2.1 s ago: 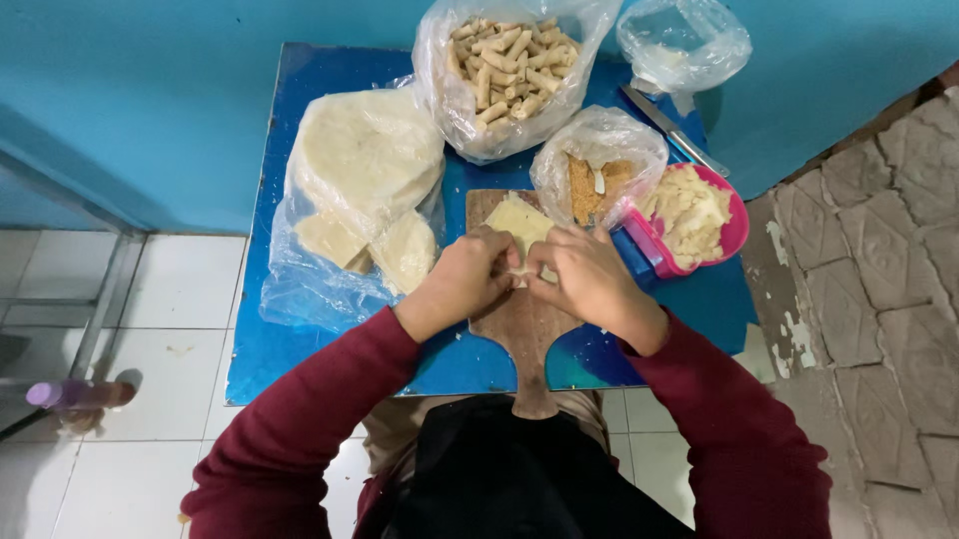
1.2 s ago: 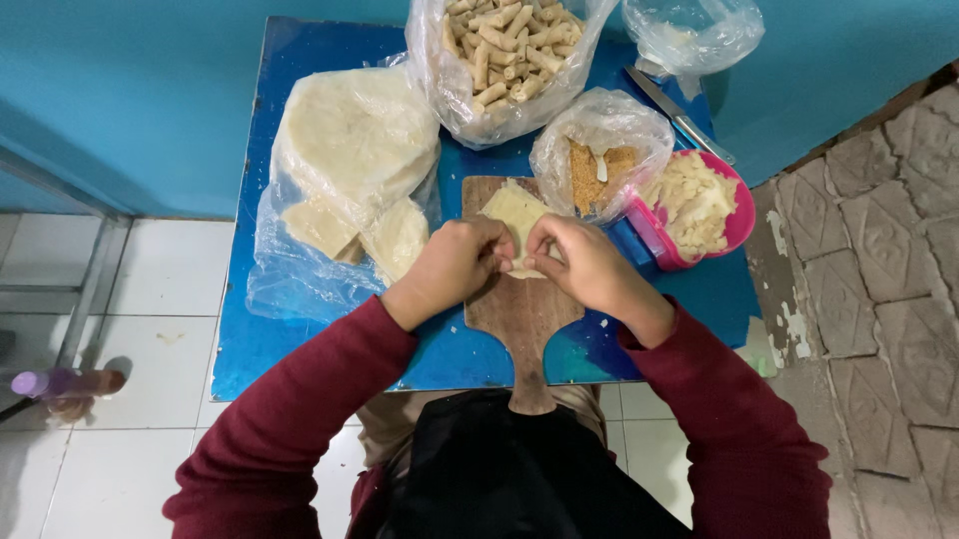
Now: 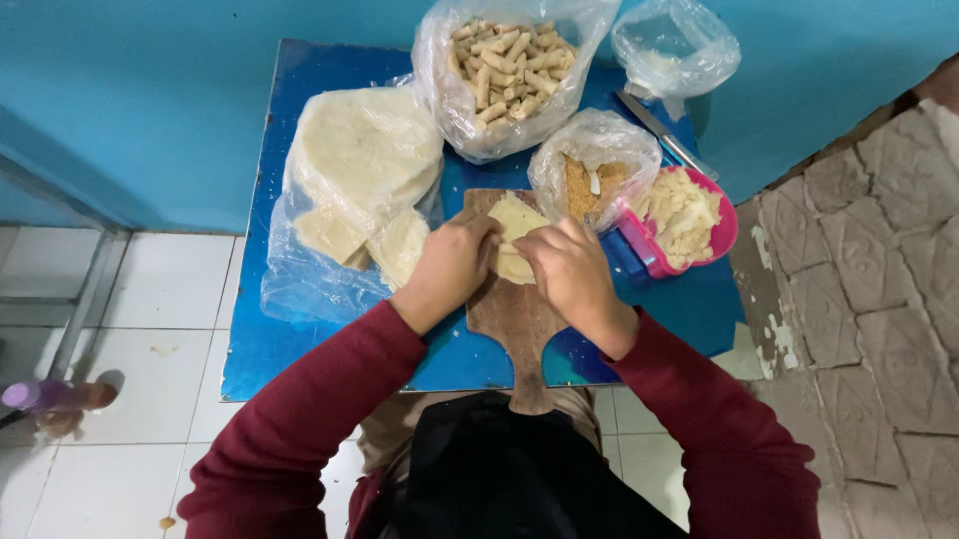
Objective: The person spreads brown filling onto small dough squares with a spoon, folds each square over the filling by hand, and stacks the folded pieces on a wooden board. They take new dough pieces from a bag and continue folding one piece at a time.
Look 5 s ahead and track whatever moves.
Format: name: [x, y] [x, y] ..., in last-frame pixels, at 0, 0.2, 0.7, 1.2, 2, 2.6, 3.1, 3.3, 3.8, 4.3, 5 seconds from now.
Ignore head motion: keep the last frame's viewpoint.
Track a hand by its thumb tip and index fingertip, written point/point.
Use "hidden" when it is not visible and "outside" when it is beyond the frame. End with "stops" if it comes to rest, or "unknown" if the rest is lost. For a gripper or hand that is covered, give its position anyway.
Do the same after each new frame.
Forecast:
white plastic spoon: [593, 181] [593, 181] [593, 181] [593, 181] [603, 93] [578, 98] [544, 124] [504, 168] [462, 165] [536, 18] [473, 16]
thin dough wrapper: [511, 243] [504, 255] [469, 168] hidden hidden hidden hidden hidden hidden hidden hidden
thin dough wrapper: [514, 271] [514, 271] [514, 271] [514, 271] [514, 271] [514, 271] [514, 271] [514, 271] [311, 94] [297, 81] [261, 68]
left hand: [498, 236]/[499, 229] [493, 260]/[482, 239] [415, 240]/[411, 208] [355, 196]/[359, 178] [373, 164]/[363, 160] [319, 120]/[296, 110] [291, 111]/[271, 99] [277, 106]/[259, 82] [256, 84]/[241, 37] [242, 70]/[235, 19] [212, 42]/[208, 15]
right hand: [524, 254]/[515, 245] [516, 269]/[514, 254] [463, 170]/[478, 164] [524, 107]/[484, 73] outside outside outside [469, 9]/[451, 38] [377, 5]/[377, 23] outside [314, 90]/[338, 75]

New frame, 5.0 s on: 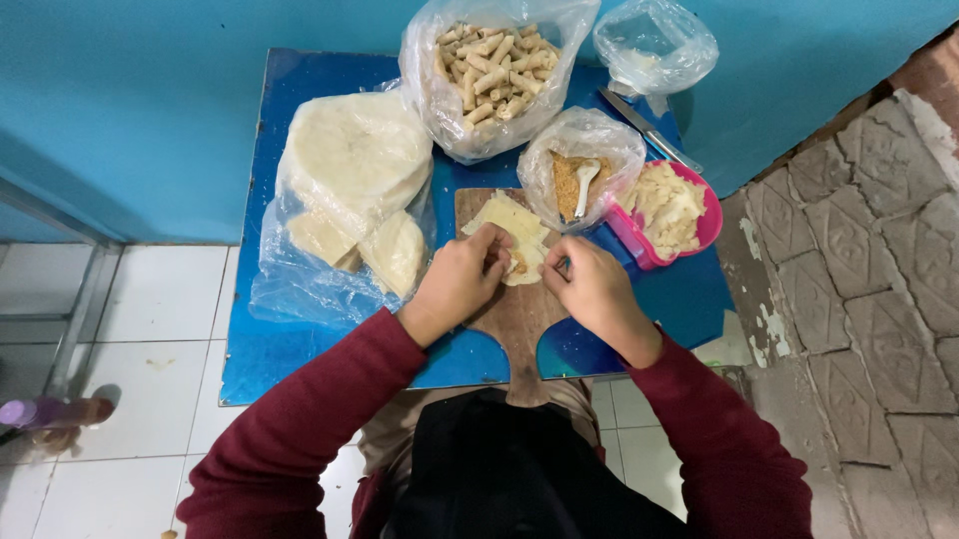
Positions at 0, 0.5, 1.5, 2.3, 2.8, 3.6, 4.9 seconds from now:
thin dough wrapper: [521, 264] [520, 266] [518, 270] [522, 264] [524, 267] [521, 260] [507, 248]
left hand: [504, 257]/[502, 244] [510, 268]/[512, 247] [514, 280]/[509, 263] [512, 263]/[511, 261] [518, 264]/[514, 261] [519, 269]/[518, 249] [504, 239]/[496, 227]
right hand: [543, 270]/[554, 263] [521, 265]/[533, 250] [537, 284]/[527, 271] [528, 276]/[537, 267] [533, 270]/[541, 268] [537, 258]/[545, 257] [518, 244]/[530, 240]

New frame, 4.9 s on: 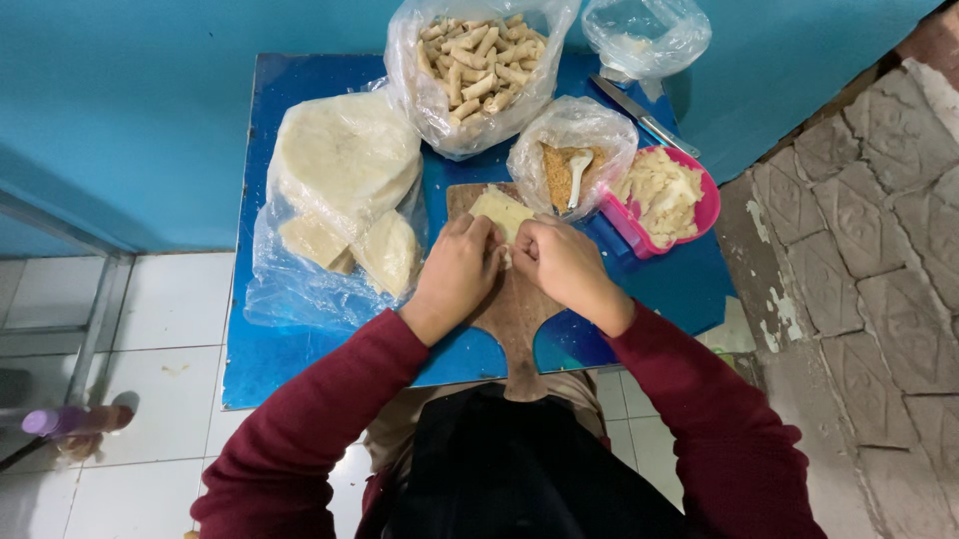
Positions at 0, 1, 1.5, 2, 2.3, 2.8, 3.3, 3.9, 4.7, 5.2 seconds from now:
white plastic spoon: [577, 175] [577, 175] [577, 175] [577, 175] [577, 175] [577, 175] [572, 186] [568, 195] [601, 175] [582, 213]
thin dough wrapper: [505, 256] [505, 256] [509, 260] [513, 257] [512, 256] [510, 247] [530, 213] hidden hidden hidden
left hand: [499, 250]/[491, 239] [498, 259]/[496, 254] [494, 259]/[497, 258] [501, 259]/[503, 255] [507, 260]/[499, 255] [500, 266]/[492, 238] [495, 266]/[488, 248] [492, 268]/[485, 263] [511, 258]/[497, 256] [504, 268]/[488, 261]
right hand: [514, 254]/[526, 249] [510, 254]/[514, 251] [515, 261]/[520, 253] [519, 259]/[524, 255] [519, 260]/[525, 252] [532, 252]/[515, 241] [539, 211]/[538, 207] [576, 221]/[558, 221] [619, 152]/[607, 155] [620, 200]/[608, 201]

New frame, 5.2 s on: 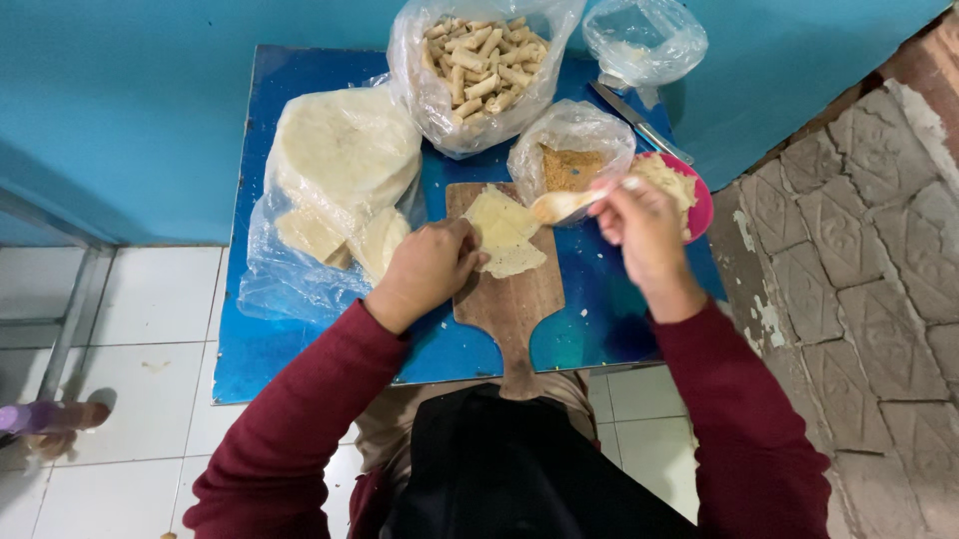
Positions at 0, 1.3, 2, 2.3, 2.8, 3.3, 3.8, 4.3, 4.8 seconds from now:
white plastic spoon: [571, 202] [568, 171] stops
thin dough wrapper: [512, 258] [503, 252] [498, 254] [496, 249] [509, 235] [508, 239] [511, 232] [507, 222] [508, 215]
left hand: [485, 257]/[468, 249] [487, 251]/[485, 236] [484, 256]/[489, 249] [495, 278]/[485, 251] [505, 237]/[494, 230] [500, 247]/[501, 236] [498, 233]/[497, 227] [492, 224]/[495, 221] [489, 220]/[490, 215]
right hand: [612, 187]/[599, 188] [526, 252]/[531, 245] [519, 247]/[510, 236] [514, 249]/[512, 245] [513, 240]/[526, 235] [517, 248]/[523, 237] [519, 235]/[524, 226] [518, 221]/[517, 219] [518, 215]/[517, 211]

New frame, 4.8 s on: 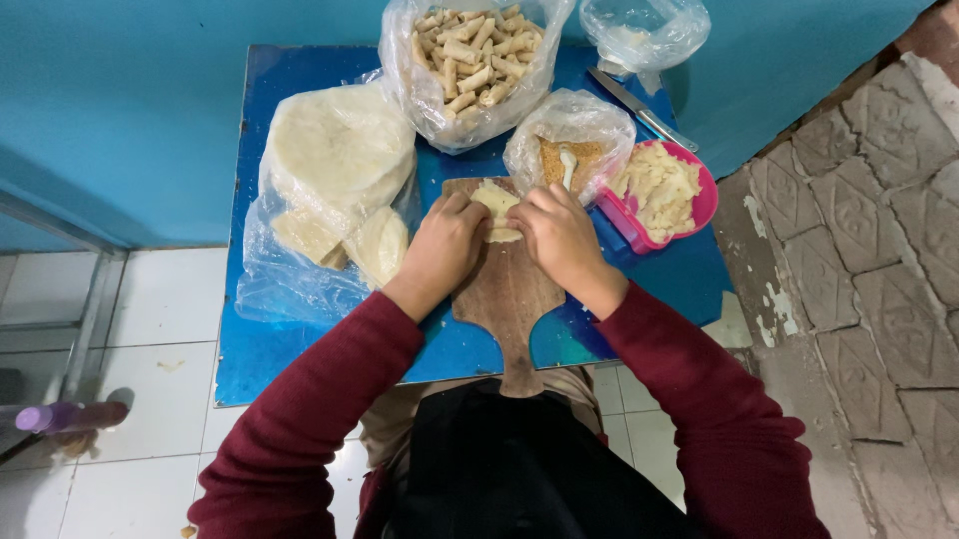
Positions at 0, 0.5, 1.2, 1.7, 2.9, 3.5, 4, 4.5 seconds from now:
white plastic spoon: [568, 166] [568, 166] [568, 166] hidden [599, 181] [536, 252] stops
thin dough wrapper: hidden [494, 233] [508, 222] [512, 221] [511, 262] [509, 263] [516, 264] [520, 264]
left hand: [484, 226]/[485, 221] [474, 228]/[460, 212] [482, 218]/[481, 210] [497, 202]/[492, 178] [483, 271]/[470, 263] [478, 278]/[468, 270] [480, 269]/[477, 258] [488, 258]/[487, 243]
right hand: [513, 220]/[511, 216] [504, 223]/[503, 205] [523, 97]/[521, 67] [559, 194]/[559, 188] [640, 171]/[631, 171] [569, 247]/[565, 243] stops

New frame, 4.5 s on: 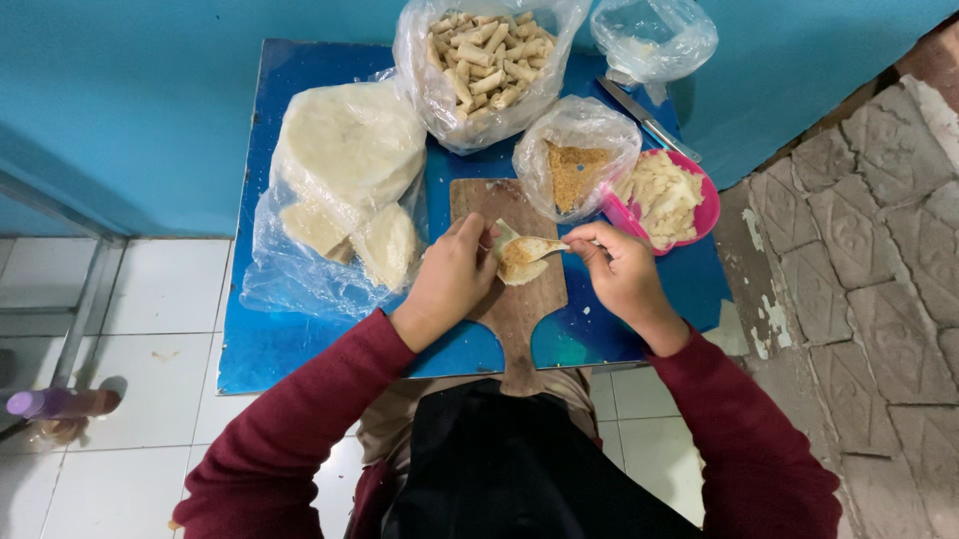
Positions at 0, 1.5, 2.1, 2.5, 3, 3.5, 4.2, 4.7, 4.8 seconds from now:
white plastic spoon: [539, 247] [593, 164] stops
thin dough wrapper: [518, 258] [515, 257] [509, 259] [506, 253] [505, 253] [504, 245] [506, 242] stops
left hand: [487, 251]/[487, 235] [499, 262]/[499, 238] [493, 269]/[501, 243] [498, 269]/[500, 259] [493, 266]/[496, 260] [500, 262]/[495, 254] [499, 256]/[487, 240] [502, 258]/[498, 249] [502, 256]/[498, 250]
right hand: [574, 240]/[569, 237] [535, 268]/[547, 258] [526, 259]/[534, 238] [533, 256]/[530, 239] [523, 280]/[515, 264] [517, 267]/[523, 257] [517, 248]/[509, 233] [513, 260]/[516, 250] [514, 252]/[517, 247]

